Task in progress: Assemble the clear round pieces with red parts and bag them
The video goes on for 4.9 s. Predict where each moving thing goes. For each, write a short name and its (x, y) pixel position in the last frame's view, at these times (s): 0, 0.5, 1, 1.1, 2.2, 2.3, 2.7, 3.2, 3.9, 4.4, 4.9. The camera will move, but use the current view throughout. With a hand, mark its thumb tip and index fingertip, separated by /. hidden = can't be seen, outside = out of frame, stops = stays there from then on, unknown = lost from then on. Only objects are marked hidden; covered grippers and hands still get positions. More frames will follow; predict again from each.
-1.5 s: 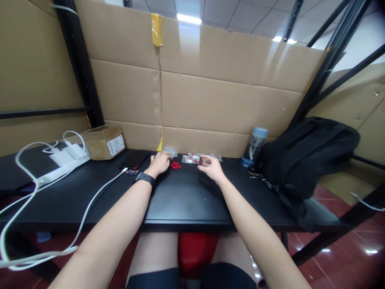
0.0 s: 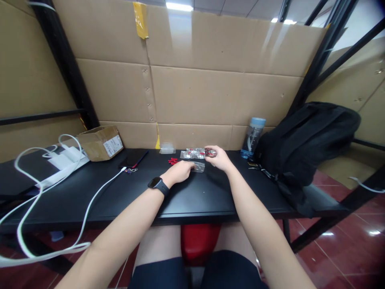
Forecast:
pair of clear round pieces with red parts: (210, 152) (210, 162) (206, 163) (205, 163) (194, 165) (193, 165) (194, 164) (196, 165) (211, 152) hidden hidden
small clear plastic bag: (198, 167) (199, 165) (198, 166) (198, 166) (195, 165) (194, 166) (194, 165) (195, 165) (212, 152) stops
left hand: (192, 168)/(197, 170) (199, 173)/(201, 170) (198, 177)/(201, 172) (197, 177)/(201, 172) (192, 176)/(195, 166) (192, 177)/(193, 168) (187, 164)/(189, 163) (193, 168)/(192, 167) (183, 161)/(183, 158) (171, 161)/(173, 161) (172, 164)/(172, 164)
right hand: (206, 158)/(204, 149) (206, 170)/(204, 162) (202, 171)/(203, 164) (202, 171)/(203, 165) (196, 170)/(197, 167) (196, 169)/(197, 168) (199, 166)/(197, 164) (199, 169)/(194, 164) (215, 155)/(218, 149) (215, 157)/(213, 157) (211, 165)/(211, 160)

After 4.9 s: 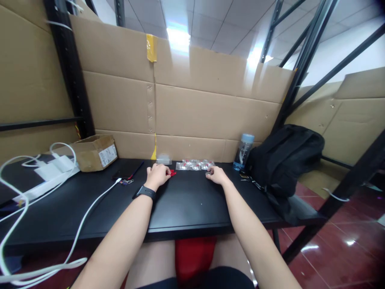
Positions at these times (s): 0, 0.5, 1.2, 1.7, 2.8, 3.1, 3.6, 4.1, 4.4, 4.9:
clear round piece: (209, 172) (203, 168) (189, 168) (187, 168) (189, 169) (193, 181) (193, 185) stops
small red part: hidden (177, 169) (184, 167) (184, 168) (190, 166) (193, 178) (195, 181) stops
clear round piece: hidden hidden (212, 173) (212, 173) (212, 173) (210, 174) (209, 176) (209, 171) (200, 165) (191, 167)
small red part: hidden hidden hidden hidden hidden hidden (170, 175) (178, 172) (184, 167) (186, 167)
left hand: (170, 175)/(169, 176) (178, 170)/(179, 171) (185, 168)/(186, 171) (184, 170)/(185, 172) (185, 167)/(188, 167) (192, 182)/(192, 180) (169, 176)/(168, 175) (176, 172)/(177, 172) (184, 169)/(184, 169) (186, 168)/(188, 168)
right hand: (207, 176)/(207, 172) (198, 171)/(199, 167) (187, 173)/(188, 167) (185, 175)/(186, 168) (191, 169)/(192, 174) (193, 175)/(193, 179) (208, 178)/(209, 172) (204, 172)/(207, 168) (195, 170)/(201, 158) (189, 173)/(193, 164)

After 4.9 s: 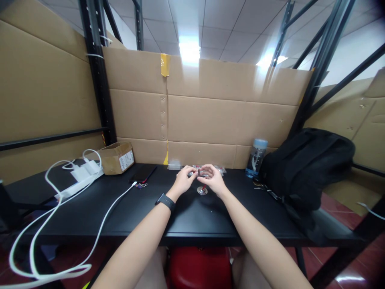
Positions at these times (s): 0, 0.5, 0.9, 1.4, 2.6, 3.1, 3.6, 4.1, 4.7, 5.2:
clear round piece: (203, 190) (203, 190) (203, 190) (202, 190) (202, 182) (202, 179) (204, 179) (209, 177) (210, 176) (215, 173)
small red part: (205, 188) (205, 188) (205, 188) (205, 186) (202, 180) (202, 178) (203, 178) (208, 176) (209, 176) (214, 172)
clear round piece: (201, 173) (197, 173) (196, 174) (194, 181) (196, 179) (199, 177) (200, 178) (206, 176) (208, 175) (213, 172)
small red part: (197, 173) (198, 173) (199, 175) (195, 177) (198, 179) (198, 179) (198, 179) (203, 178) (204, 177) (210, 174)
left hand: (197, 173)/(198, 173) (198, 175)/(198, 175) (198, 175)/(199, 172) (195, 178)/(196, 179) (199, 180)/(199, 181) (199, 178)/(199, 179) (195, 179)/(195, 179) (178, 174)/(177, 172) (178, 172)/(177, 169) (188, 173)/(190, 170)
right hand: (198, 178)/(203, 170) (201, 172)/(200, 176) (200, 175)/(201, 179) (200, 191)/(201, 185) (200, 179)/(197, 175) (201, 177)/(198, 172) (202, 182)/(201, 173) (202, 179)/(203, 173) (203, 179)/(203, 173) (208, 173)/(210, 168)

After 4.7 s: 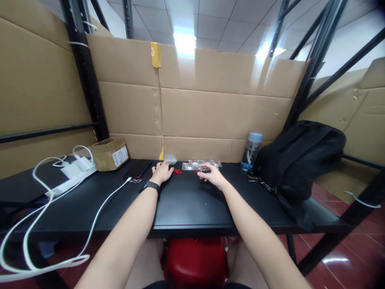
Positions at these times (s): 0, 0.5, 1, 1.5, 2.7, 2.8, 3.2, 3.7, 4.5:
clear round piece: (205, 170) (210, 167) (209, 169) (210, 178) (200, 177) stops
small red part: (203, 170) (209, 166) (209, 169) (211, 178) hidden hidden hidden hidden hidden
clear round piece: (202, 169) (207, 166) (208, 169) (209, 177) (199, 176) stops
small clear plastic bag: hidden (186, 166) (200, 181) (198, 179) (199, 180) (198, 180) (199, 176) stops
left hand: (173, 167)/(172, 164) (183, 167)/(185, 164) (200, 193)/(202, 187) (202, 196)/(204, 185) (197, 192)/(201, 178) (198, 192)/(199, 180) (196, 184)/(194, 181) (191, 178)/(193, 175) (192, 177)/(191, 180)
right hand: (198, 173)/(198, 167) (203, 167)/(204, 162) (203, 175)/(203, 166) (206, 187)/(205, 178) (201, 184)/(201, 178) (201, 186)/(201, 179) (205, 184)/(202, 179) (204, 179)/(199, 175) (202, 175)/(202, 173)

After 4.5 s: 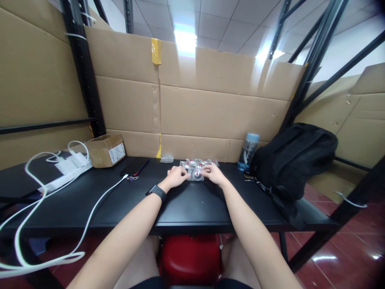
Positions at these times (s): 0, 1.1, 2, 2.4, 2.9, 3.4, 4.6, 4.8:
small clear plastic bag: (196, 173) (220, 169) stops
clear round piece: hidden (212, 174) (207, 168) (195, 169) (194, 168) (195, 168) (194, 172) (194, 173)
small red part: hidden (177, 171) (185, 167) (189, 166) (190, 166) (191, 166) (192, 172) (193, 172)
left hand: (189, 175)/(188, 179) (174, 174)/(179, 171) (187, 170)/(187, 166) (191, 168)/(190, 162) (192, 168)/(190, 161) (192, 168)/(191, 161) (185, 175)/(189, 171) (186, 178)/(189, 175)
right hand: (199, 173)/(199, 172) (223, 173)/(219, 169) (201, 172)/(203, 167) (190, 173)/(192, 166) (191, 173)/(193, 165) (191, 173)/(194, 166) (199, 175)/(196, 172) (198, 179)/(196, 173)

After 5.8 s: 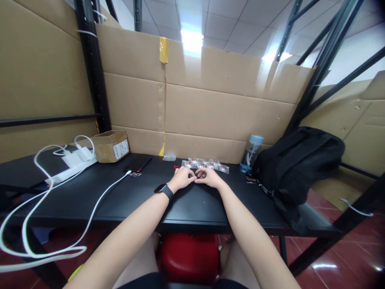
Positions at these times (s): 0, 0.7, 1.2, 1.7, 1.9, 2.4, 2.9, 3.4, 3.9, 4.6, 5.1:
clear round piece: hidden hidden hidden hidden hidden (214, 175) (214, 174) (214, 174) (199, 165) stops
small red part: hidden hidden hidden hidden hidden hidden (183, 169) (192, 170) (195, 166) stops
left hand: (196, 178)/(195, 179) (197, 178)/(198, 179) (197, 179)/(198, 178) (196, 173)/(196, 174) (196, 173)/(196, 173) (179, 172)/(179, 168) (183, 169)/(183, 172) (192, 172)/(192, 171) (197, 166)/(197, 167) (196, 166)/(197, 166) (193, 167)/(195, 167)
right hand: (195, 182)/(195, 175) (195, 184)/(194, 174) (200, 173)/(198, 166) (196, 182)/(195, 171) (196, 182)/(195, 172) (214, 177)/(213, 172) (213, 177)/(213, 172) (212, 175)/(214, 170) (196, 169)/(201, 162) (195, 170)/(198, 163) (194, 170)/(194, 164)

